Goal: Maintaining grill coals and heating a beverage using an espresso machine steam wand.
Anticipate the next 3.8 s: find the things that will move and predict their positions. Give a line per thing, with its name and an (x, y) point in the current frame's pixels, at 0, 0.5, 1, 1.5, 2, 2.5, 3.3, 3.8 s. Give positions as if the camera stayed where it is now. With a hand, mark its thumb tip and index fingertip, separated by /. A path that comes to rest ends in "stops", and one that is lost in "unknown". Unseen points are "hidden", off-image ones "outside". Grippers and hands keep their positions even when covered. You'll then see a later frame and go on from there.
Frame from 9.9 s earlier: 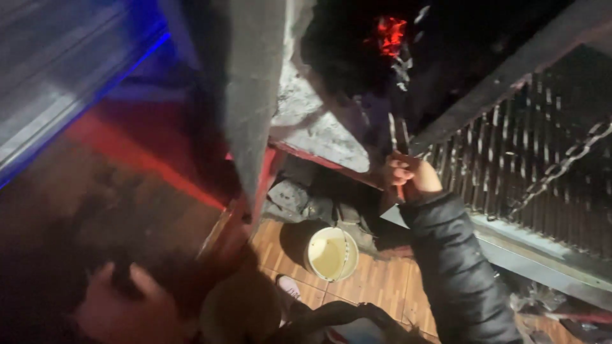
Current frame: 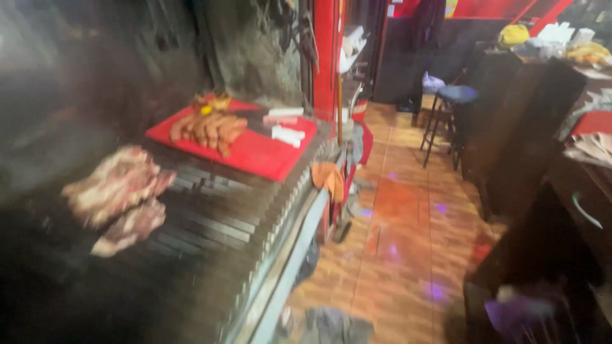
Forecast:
beige cloth: hidden (319, 46) (319, 46) (309, 52) (409, 54) (420, 73) (419, 89) (419, 59)

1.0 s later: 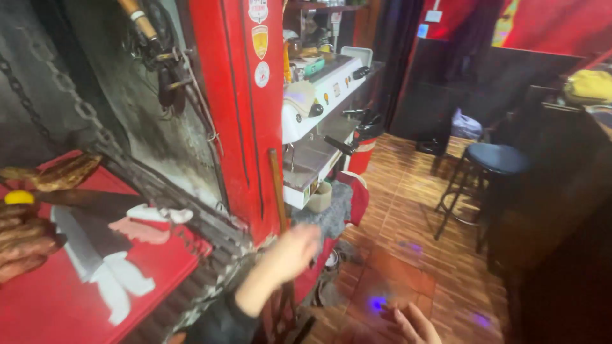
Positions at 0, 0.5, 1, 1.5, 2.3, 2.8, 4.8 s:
beige cloth: (299, 97) (303, 95) (497, 134) (511, 170) (500, 191) (519, 147) hidden
left hand: (315, 243)/(316, 236) (284, 116)/(285, 110) (464, 234)/(470, 187) (507, 225)/(502, 221) (457, 195)/(483, 200) (458, 210)/(466, 199) unknown
right hand: (399, 315)/(392, 305) (487, 192)/(445, 169) (488, 181)/(444, 167) unknown

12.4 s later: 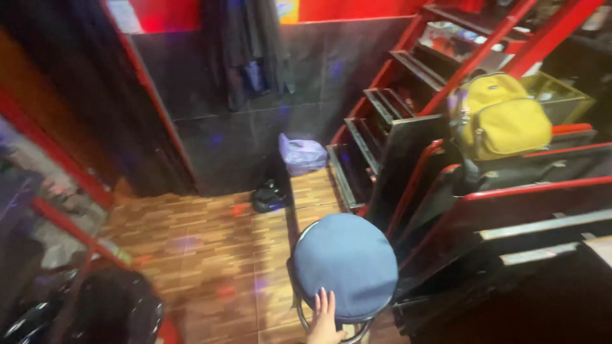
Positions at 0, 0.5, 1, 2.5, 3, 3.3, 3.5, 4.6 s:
stool with blue seat: (344, 268) (337, 248) (345, 239) hidden hidden hidden hidden hidden
gray folded apron: hidden outside outside (585, 261) outside (541, 270) (513, 272) outside
left hand: (341, 332)/(329, 294) (334, 308)/(318, 269) (456, 342)/(460, 330) (550, 248)/(563, 224) (566, 243)/outside unknown

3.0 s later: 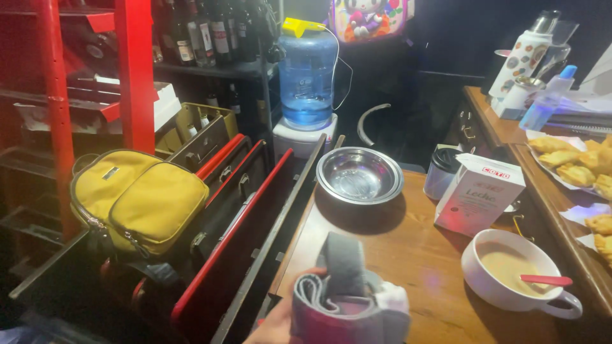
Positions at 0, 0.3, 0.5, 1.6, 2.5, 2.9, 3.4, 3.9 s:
gray folded apron: (349, 301) (314, 304) (304, 305) (326, 241) (319, 226) stops
white milk carton: (477, 196) (477, 196) (477, 196) (477, 196) (452, 207) (405, 205) (406, 175) (406, 175)

